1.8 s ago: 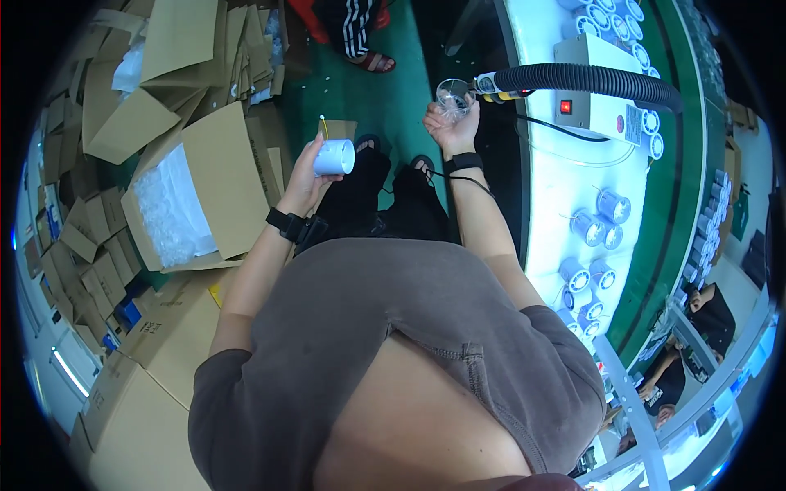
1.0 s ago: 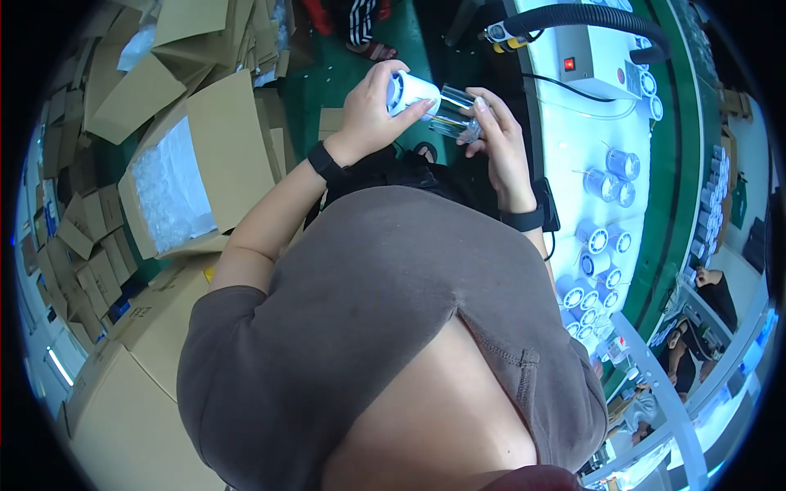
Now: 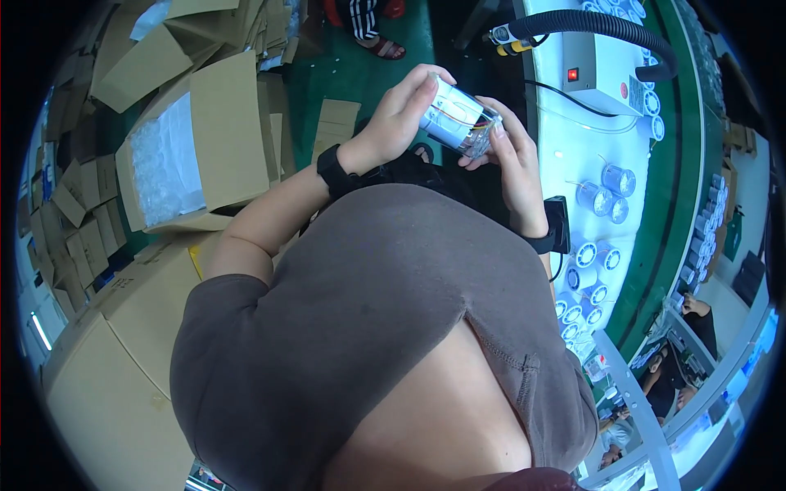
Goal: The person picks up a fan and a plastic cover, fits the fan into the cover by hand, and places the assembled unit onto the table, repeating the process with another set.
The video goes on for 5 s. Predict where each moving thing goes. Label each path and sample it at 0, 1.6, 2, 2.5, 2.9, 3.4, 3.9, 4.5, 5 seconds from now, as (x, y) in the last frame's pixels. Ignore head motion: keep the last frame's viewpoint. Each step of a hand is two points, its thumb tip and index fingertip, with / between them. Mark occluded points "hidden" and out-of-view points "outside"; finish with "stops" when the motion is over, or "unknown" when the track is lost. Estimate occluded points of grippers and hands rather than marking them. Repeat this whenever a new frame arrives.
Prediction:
white cylindrical fan with wire: (451, 113) (461, 126) (666, 190) (634, 205) stops
clear plastic cover: (464, 123) (465, 129) (666, 190) (636, 205) stops
white cylindrical fan with wire: (609, 257) (609, 257) (609, 257) (609, 257) (638, 251) (487, 105) (457, 40) (437, 38) (368, 42)
left hand: (424, 75)/(452, 83) (460, 88)/(489, 84) (534, 66)/(539, 83) (553, 91)/(549, 103) (603, 176)/(595, 173) (497, 83)/(483, 112) (448, 27)/(459, 45) (441, 42)/(441, 15) (349, 18)/(365, 22)
right hand: (496, 124)/(478, 105) (498, 138)/(495, 111) (667, 193)/(675, 203) (634, 234)/(643, 234) (644, 257)/(653, 239) (530, 106)/(561, 84) (544, 141)/(546, 135) (708, 103)/(701, 97) outside

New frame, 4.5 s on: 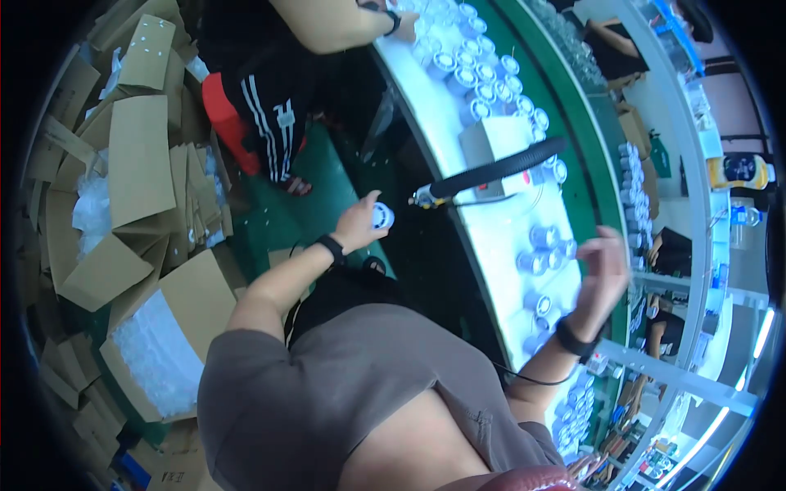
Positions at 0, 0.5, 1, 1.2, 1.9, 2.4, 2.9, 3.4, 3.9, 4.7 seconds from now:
white cylindrical fan with wire: (379, 217) (325, 237) (330, 252) (325, 250) (310, 311) (328, 280) (342, 283) (344, 301) (357, 293) (371, 293)
clear plastic cover: hidden (439, 44) (490, 20) (480, 286) (408, 204) (408, 242) (378, 303) stops
left hand: (386, 224)/(377, 195) (303, 225)/(315, 221) (309, 242)/(323, 236) (304, 237)/(324, 235) (290, 296)/(306, 294) (309, 268)/(325, 260) (339, 280)/(333, 273) (317, 295)/(330, 288) (334, 304)/(340, 287) (336, 294)/(360, 287)
right hand: (608, 241)/(604, 228) (443, 60)/(452, 46) outside/(475, 21) (510, 248)/(447, 252) (416, 199)/(398, 200) (422, 233)/(412, 228) (369, 313)/(375, 280) (367, 317)/(365, 285) (386, 313)/(378, 280) (383, 333)/(380, 292)

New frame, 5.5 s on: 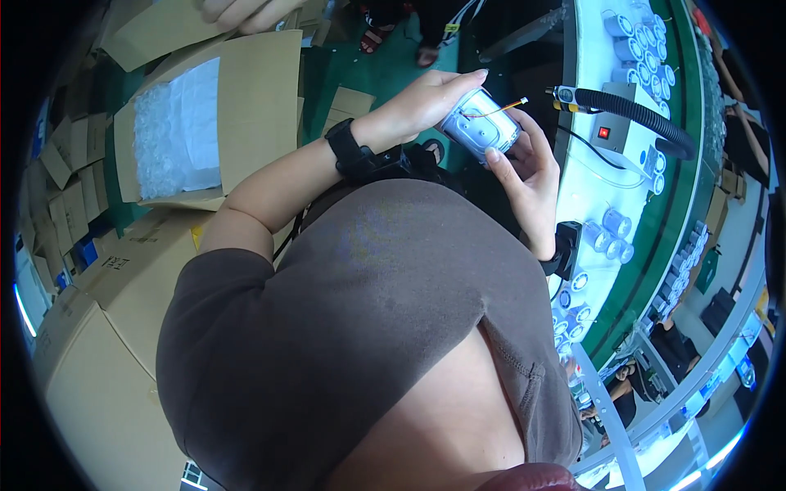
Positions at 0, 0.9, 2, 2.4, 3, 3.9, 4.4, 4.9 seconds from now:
white cylindrical fan with wire: (479, 124) (477, 131) (645, 225) stops
clear plastic cover: (483, 128) (479, 134) (646, 225) stops
white cylindrical fan with wire: (577, 280) (577, 280) (577, 280) (577, 280) (577, 280) (577, 280) (577, 280) (597, 256)
clear plastic cover: hidden hidden hidden hidden outside (549, 108) (561, 272) (561, 337)
left hand: (480, 71)/(487, 101) (483, 83)/(512, 89) (537, 42)/(535, 55) (543, 47)/(539, 54) outside (595, 92)/(583, 72) (630, 249)/(628, 234) (609, 276)/(616, 259)
right hand: (487, 151)/(509, 111) (476, 159)/(504, 121) (675, 201)/(680, 205) (688, 87)/(693, 78) (728, 140)/(730, 131) (606, 116)/(626, 71) (610, 307)/(600, 270) (587, 371)/(586, 333)

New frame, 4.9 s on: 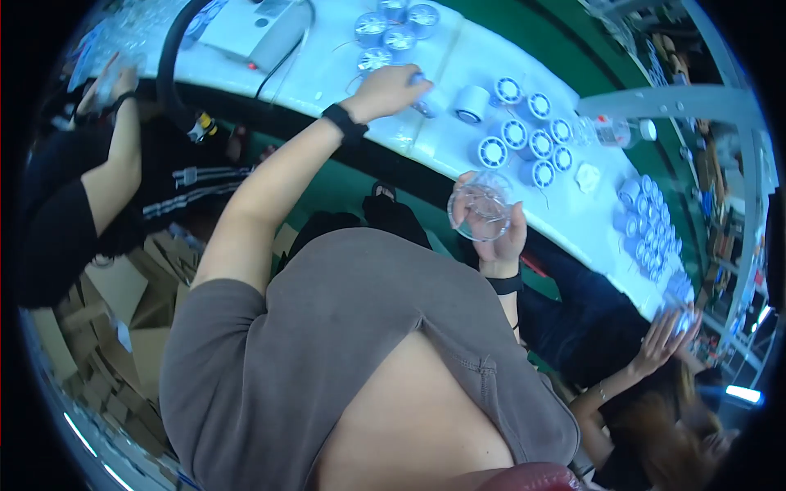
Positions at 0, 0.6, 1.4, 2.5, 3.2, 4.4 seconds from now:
white cylindrical fan with wire: (425, 96) (231, 159) (199, 243) (217, 209) (236, 221) (222, 215)
clear plastic cover: (481, 206) (392, 208) (250, 145) (291, 176) (309, 206) (287, 225)
left hand: (426, 97)/(412, 78) (217, 167)/(230, 158) (193, 249)/(176, 240) (191, 219)/(208, 212) (197, 232)/(217, 226) (184, 225)/(198, 213)
right hand: (526, 206)/(464, 179) (390, 186)/(344, 192) (231, 144)/(218, 161) (259, 172)/(253, 176) (233, 213)/(227, 210) (223, 221)/(228, 199)

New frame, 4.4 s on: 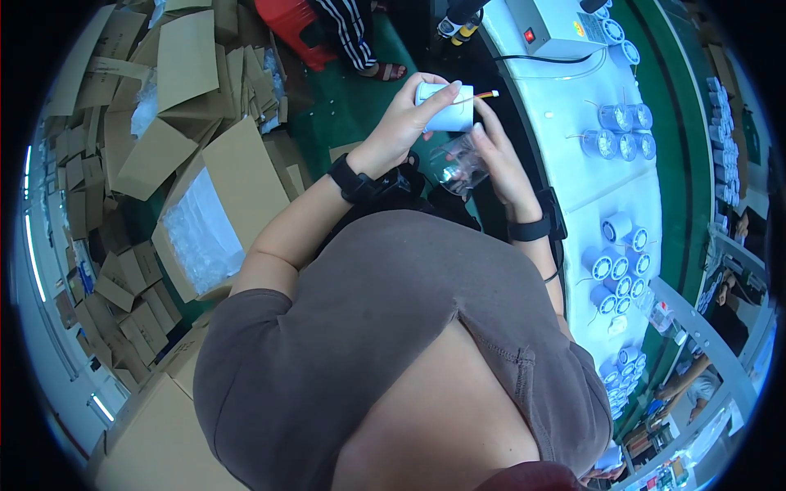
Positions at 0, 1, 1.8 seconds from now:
white cylindrical fan with wire: (445, 107) (450, 110) (469, 133)
clear plastic cover: (458, 164) (511, 134) (499, 146)
left hand: (446, 85)/(448, 86) (465, 113)/(459, 87) (461, 110)/(477, 102)
right hand: (480, 126)/(471, 105) (523, 143)/(528, 105) (514, 169)/(520, 119)

